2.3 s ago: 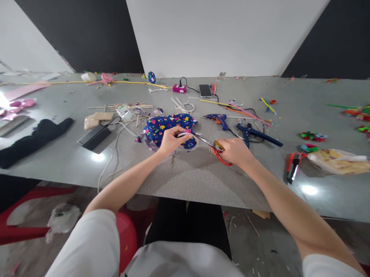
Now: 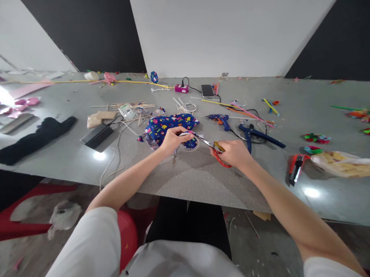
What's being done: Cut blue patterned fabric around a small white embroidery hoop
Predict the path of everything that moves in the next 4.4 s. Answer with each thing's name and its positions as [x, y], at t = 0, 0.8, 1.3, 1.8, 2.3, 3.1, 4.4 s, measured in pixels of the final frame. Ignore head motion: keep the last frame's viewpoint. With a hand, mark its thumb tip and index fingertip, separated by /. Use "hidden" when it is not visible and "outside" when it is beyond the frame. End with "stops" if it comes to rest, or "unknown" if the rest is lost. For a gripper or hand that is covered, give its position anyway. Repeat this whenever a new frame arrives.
scissors with red and yellow handles: [214, 148] [213, 148] [213, 148] [214, 148] [212, 148] [218, 143] [219, 141]
right hand: [211, 149]/[219, 152] [209, 151]/[217, 152] [209, 151]/[216, 151] [211, 150]/[218, 152] [209, 151]/[217, 151] [213, 145]/[221, 148] [208, 145]/[212, 147]

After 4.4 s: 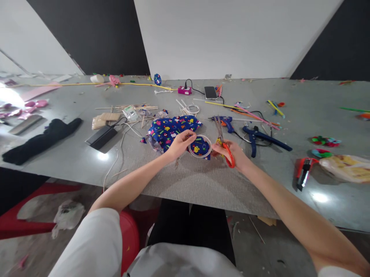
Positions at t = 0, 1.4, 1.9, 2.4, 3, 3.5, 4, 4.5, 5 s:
small white hoop with blue patterned fabric: [200, 146] [201, 155] [202, 158] [202, 159] [202, 151] [190, 133] [197, 141] [199, 144] [200, 144]
scissors with red and yellow handles: [223, 143] [221, 145] [221, 146] [220, 145] [224, 143] [224, 155] [227, 160] stops
left hand: [199, 136]/[195, 139] [203, 143]/[205, 147] [204, 147]/[205, 149] [203, 146]/[206, 154] [198, 143]/[199, 144] [184, 128]/[189, 128] [192, 133]/[196, 135] [193, 135]/[196, 135] [195, 137]/[198, 137]
right hand: [211, 148]/[216, 150] [209, 151]/[218, 151] [208, 152]/[217, 151] [208, 151]/[215, 150] [213, 145]/[219, 146] [219, 162]/[226, 161] [220, 169]/[227, 166] [218, 170]/[229, 169] [217, 169]/[225, 169]

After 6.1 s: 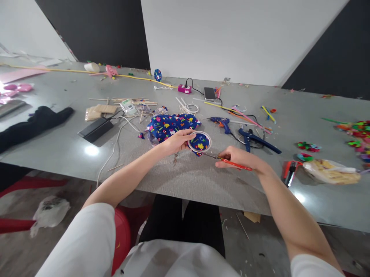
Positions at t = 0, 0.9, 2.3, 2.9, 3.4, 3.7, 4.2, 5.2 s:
scissors with red and yellow handles: [221, 159] [221, 160] [217, 158] [215, 157] stops
left hand: [196, 136]/[199, 135] [196, 136]/[198, 135] [193, 133]/[196, 132] [193, 132]/[194, 130] [192, 132]/[194, 130] [193, 132]/[194, 130] [193, 133]/[194, 131] [191, 134]/[192, 132]
right hand: [215, 167]/[230, 164] [214, 168]/[231, 163] [210, 165]/[225, 164] [208, 163]/[224, 164] stops

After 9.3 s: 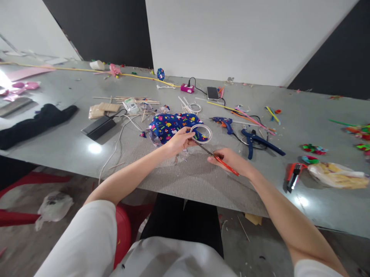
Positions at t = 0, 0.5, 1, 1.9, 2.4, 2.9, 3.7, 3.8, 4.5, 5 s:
small white hoop with blue patterned fabric: [201, 134] [201, 134] [198, 130] [211, 148] [210, 148] [208, 148] [205, 154] [205, 155] [203, 156] [202, 147]
scissors with red and yellow handles: [216, 157] [215, 157] [215, 157] [231, 143] stops
left hand: [195, 133]/[196, 131] [195, 133]/[195, 131] [191, 129]/[192, 127] [206, 145]/[205, 141] [206, 145]/[205, 141] [207, 146]/[199, 146] [209, 145]/[213, 149] [209, 146]/[213, 148] [207, 146]/[210, 146] [202, 136]/[204, 135]
right hand: [206, 160]/[222, 163] [206, 161]/[222, 163] [209, 163]/[223, 163] [217, 140]/[211, 144] [220, 139]/[217, 143] [216, 144]/[218, 143] [211, 148]/[211, 148] [211, 148]/[210, 148] [211, 147]/[208, 147] [214, 144]/[210, 144]

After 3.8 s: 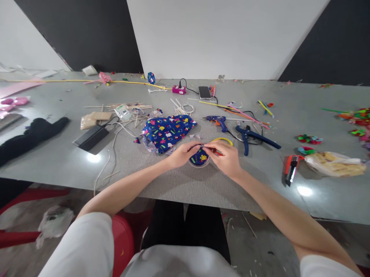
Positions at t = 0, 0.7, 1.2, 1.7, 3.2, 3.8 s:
small white hoop with blue patterned fabric: [199, 156] [198, 157] [196, 148] [195, 145] stops
left hand: [202, 147]/[207, 148] [200, 147]/[204, 147] [194, 138]/[197, 136] [191, 135]/[194, 133] [192, 138]/[197, 135] [193, 138]/[196, 136]

